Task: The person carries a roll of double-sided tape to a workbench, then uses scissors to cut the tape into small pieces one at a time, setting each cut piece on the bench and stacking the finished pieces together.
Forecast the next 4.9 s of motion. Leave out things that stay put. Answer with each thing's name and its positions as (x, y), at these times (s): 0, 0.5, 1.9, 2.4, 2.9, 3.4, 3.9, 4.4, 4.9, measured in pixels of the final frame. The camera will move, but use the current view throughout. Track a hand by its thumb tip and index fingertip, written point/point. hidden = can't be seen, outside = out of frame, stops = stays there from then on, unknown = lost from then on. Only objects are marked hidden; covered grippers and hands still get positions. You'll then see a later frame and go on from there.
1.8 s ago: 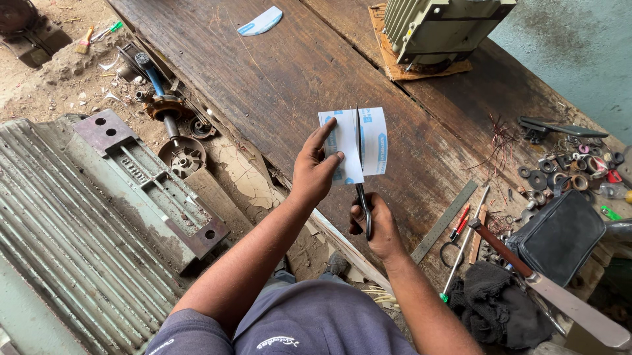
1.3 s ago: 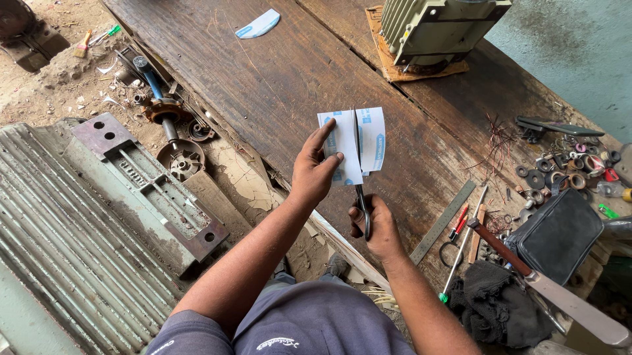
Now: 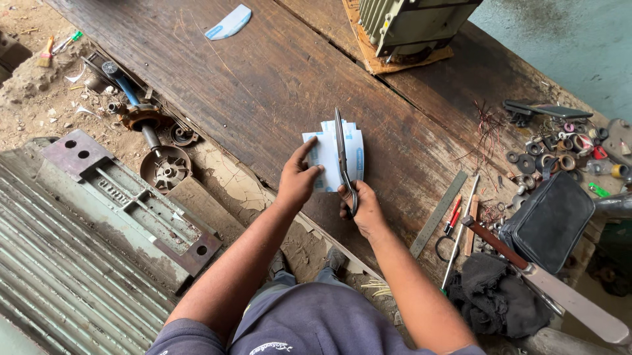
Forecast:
large black-handled scissors: (345, 174) (340, 133) (320, 183) (334, 186) (349, 195) (351, 196) (354, 193) stops
rectangular white tape sheet with blue print: (322, 162) (305, 187) (262, 114) (307, 116) (320, 121) (321, 122) (324, 121) (317, 117) (316, 120)
left hand: (324, 167)/(316, 133) (290, 192)/(303, 130) (267, 154)/(265, 102) (311, 148)/(297, 90) (325, 153)/(307, 90) (327, 157)/(306, 89) (330, 155)/(309, 90) (326, 152)/(300, 87) (324, 153)/(297, 90)
right hand: (341, 185)/(342, 191) (333, 173)/(339, 157) (320, 227)/(312, 202) (337, 233)/(325, 205) (355, 245)/(340, 209) (357, 246)/(342, 208) (359, 238)/(346, 208) (354, 230)/(347, 211) (347, 229)/(349, 217)

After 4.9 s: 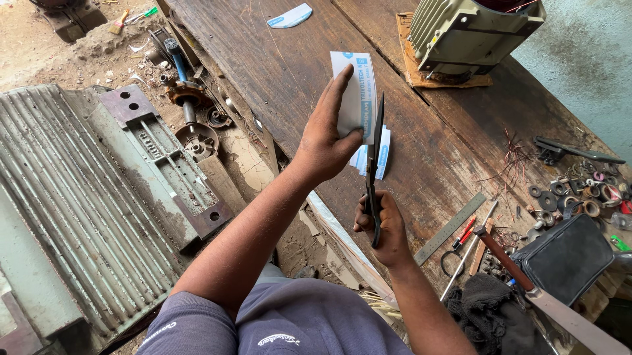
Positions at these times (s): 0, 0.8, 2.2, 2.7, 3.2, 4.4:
large black-handled scissors: (371, 178) (372, 179) (374, 179) (373, 187) (374, 197) (372, 207)
rectangular white tape sheet with blue print: (355, 98) (356, 105) (363, 120) (364, 136) (365, 147) (361, 158)
left hand: (355, 133)/(346, 64) (355, 142)/(350, 74) (360, 160)/(363, 97) (358, 176)/(364, 114) (356, 185)/(365, 122) (357, 197)/(361, 135)

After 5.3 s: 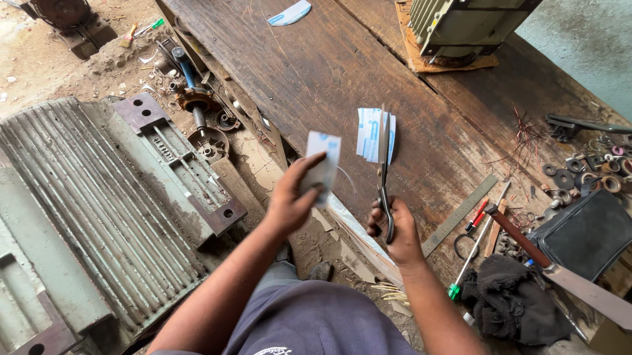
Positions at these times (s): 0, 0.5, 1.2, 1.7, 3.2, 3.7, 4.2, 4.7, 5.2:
large black-handled scissors: (382, 185) (360, 244) (427, 195) stops
rectangular white tape sheet with blue print: (320, 168) (245, 184) (311, 186) (342, 170) (265, 84) (342, 115) (382, 170) (370, 165) (338, 143)
curved white and blue tape piece: (290, 14) (290, 14) (290, 14) (290, 14) (299, 45) (335, 139) (378, 196) (361, 187) (327, 163)
left hand: (318, 191)/(321, 155) (247, 193)/(242, 173) (306, 195)/(307, 185) (334, 175)/(333, 167) (257, 93)/(256, 78) (333, 119)/(336, 116) (369, 173)/(365, 149) (356, 157)/(371, 134) (317, 127)/(330, 100)
right hand: (378, 210)/(377, 208) (350, 261)/(370, 251) (415, 217)/(426, 210) (354, 166)/(359, 157) (306, 20)/(306, 17) (349, 103)/(369, 81) (383, 184)/(385, 176) (375, 186)/(377, 175) (348, 167)/(351, 157)

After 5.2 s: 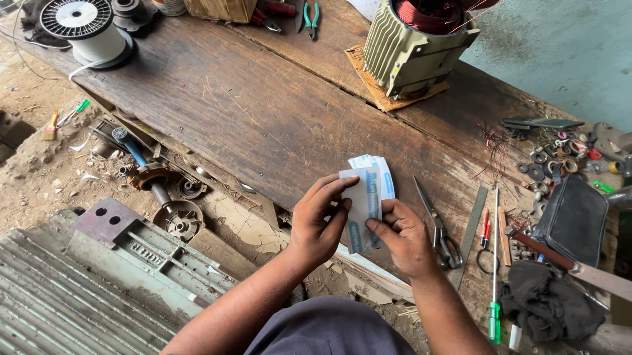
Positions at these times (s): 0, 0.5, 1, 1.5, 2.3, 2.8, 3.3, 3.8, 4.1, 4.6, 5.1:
rectangular white tape sheet with blue print: (362, 208) (341, 201) (336, 199) (334, 196) (334, 195) (335, 195) (337, 193) (338, 192) (340, 194) (342, 195) (348, 197)
curved white and blue tape piece: (357, 229) (333, 221) (331, 220) (328, 217) (330, 217) (331, 216) (333, 214) (334, 213) (336, 214) (338, 216) (347, 221)
left hand: (345, 203)/(355, 177) (321, 195)/(331, 169) (325, 198)/(329, 164) (320, 197)/(327, 160) (323, 194)/(330, 157) (324, 194)/(332, 158) (326, 193)/(334, 158) (327, 193)/(335, 157) (330, 195)/(338, 159) (333, 197)/(343, 165) (345, 213)/(358, 177)
right hand: (372, 223)/(370, 212) (352, 218)/(352, 204) (350, 200)/(353, 177) (343, 227)/(348, 194) (341, 228)/(344, 200) (341, 227)/(344, 200) (344, 224)/(346, 200) (344, 226)/(346, 199) (347, 227)/(349, 199) (349, 227)/(351, 201) (355, 231)/(358, 201)

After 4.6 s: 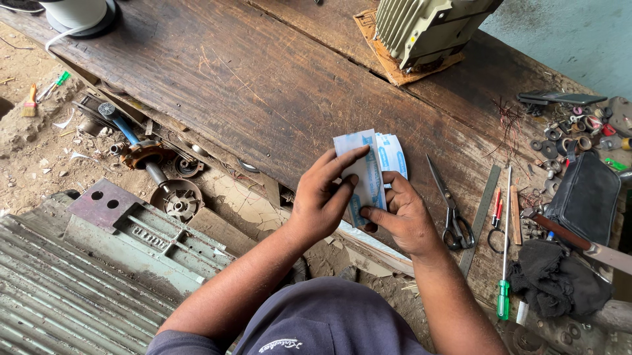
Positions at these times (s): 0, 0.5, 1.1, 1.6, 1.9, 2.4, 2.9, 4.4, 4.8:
large black-handled scissors: (450, 205) (450, 205) (450, 205) (450, 205) (450, 205) (450, 205) (450, 205) (343, 185) (342, 183)
rectangular white tape sheet with blue print: (360, 177) (367, 179) (419, 202) (474, 225) (475, 232) (412, 209) (361, 202) (308, 100) (303, 99)
curved white and blue tape piece: (357, 199) (367, 204) (414, 227) (471, 251) (476, 260) (416, 232) (365, 225) (318, 122) (315, 123)
left hand: (353, 179)/(366, 145) (366, 197)/(383, 158) (419, 208)/(442, 176) (485, 242)/(512, 211) (487, 261)/(523, 227) (423, 230)/(423, 206) (369, 220)/(365, 191) (326, 130)/(313, 91) (325, 131)/(308, 93)
right hand: (366, 209)/(367, 182) (372, 213)/(375, 181) (412, 230)/(417, 197) (463, 252)/(464, 216) (468, 258)/(466, 220) (420, 231)/(414, 205) (407, 220)/(415, 201) (355, 252)/(332, 210) (351, 249)/(331, 210)

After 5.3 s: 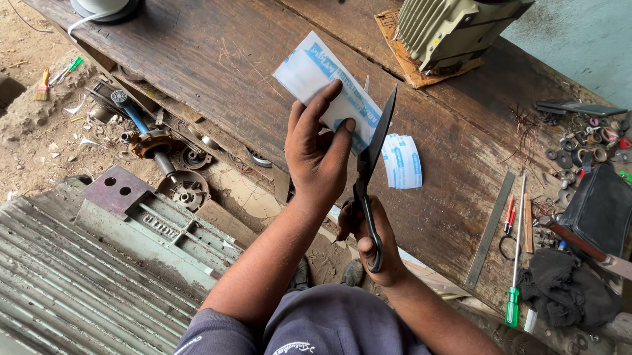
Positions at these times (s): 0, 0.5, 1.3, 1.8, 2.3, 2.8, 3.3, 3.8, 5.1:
large black-handled scissors: (362, 177) (361, 179) (359, 184) (365, 184) (369, 187) (370, 188) (369, 189) (377, 197) (380, 205)
rectangular white tape sheet with blue print: (329, 90) (329, 89) (330, 91) (335, 92) (344, 104) (348, 106) (348, 106) (359, 127) (369, 148)
curved white and blue tape piece: (340, 115) (339, 115) (339, 118) (344, 120) (351, 131) (353, 133) (352, 133) (361, 151) (364, 172)
left hand: (347, 125)/(336, 86) (349, 124)/(338, 84) (348, 129)/(339, 87) (352, 131)/(348, 87) (359, 142)/(358, 101) (361, 142)/(361, 101) (360, 143)/(359, 101) (368, 161)/(371, 122) (363, 181)/(379, 143)
right hand: (369, 244)/(347, 210) (362, 242)/(348, 213) (348, 240)/(349, 218) (356, 245)/(354, 219) (362, 245)/(355, 215) (359, 243)/(357, 218) (352, 239)/(358, 217) (370, 253)/(365, 217) (374, 256)/(371, 220)

